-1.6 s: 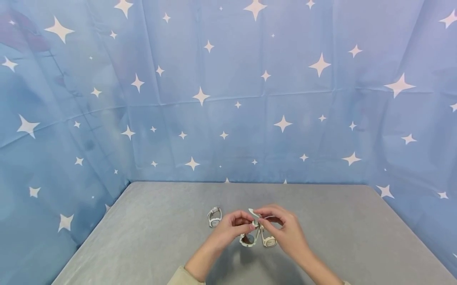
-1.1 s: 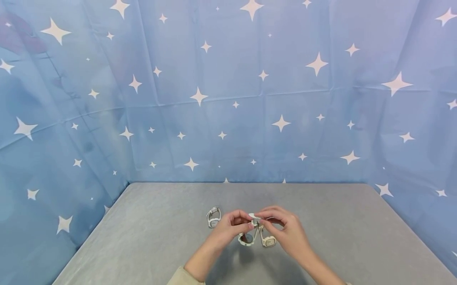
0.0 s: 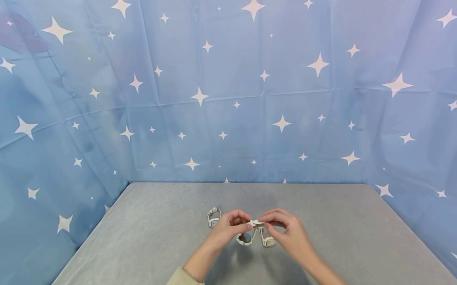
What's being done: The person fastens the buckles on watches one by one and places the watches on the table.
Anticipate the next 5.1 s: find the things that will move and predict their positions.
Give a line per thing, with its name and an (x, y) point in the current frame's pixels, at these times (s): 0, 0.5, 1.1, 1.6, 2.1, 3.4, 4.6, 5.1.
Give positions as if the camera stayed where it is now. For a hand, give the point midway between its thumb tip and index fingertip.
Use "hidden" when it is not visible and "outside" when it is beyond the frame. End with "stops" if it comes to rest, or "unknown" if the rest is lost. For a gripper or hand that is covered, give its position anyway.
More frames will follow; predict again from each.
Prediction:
pale green wristwatch: (247, 235) (247, 236) (248, 237) (252, 235) (256, 230) stops
right hand: (267, 223) (267, 226) (265, 228) (261, 228) (265, 229) (260, 232) (265, 230) (266, 228)

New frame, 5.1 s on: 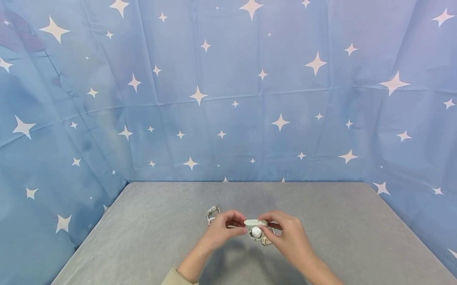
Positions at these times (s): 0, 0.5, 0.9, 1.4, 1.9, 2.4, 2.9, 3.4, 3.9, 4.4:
pale green wristwatch: (256, 229) (256, 230) (256, 231) (254, 232) (252, 231) (251, 231) (251, 233) (251, 235) (252, 239) (252, 229)

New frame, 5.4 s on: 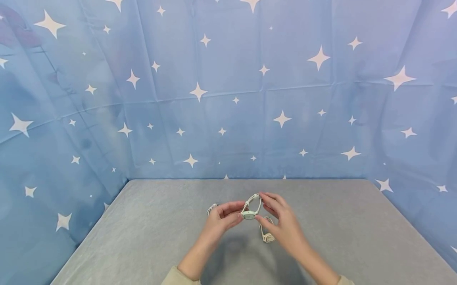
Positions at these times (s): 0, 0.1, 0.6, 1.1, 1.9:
pale green wristwatch: (251, 207) (250, 206) (249, 201) (246, 212) (244, 219)
left hand: (249, 209) (249, 208) (249, 204) (246, 213) (243, 215)
right hand: (262, 206) (262, 204) (260, 199) (253, 211) (255, 212)

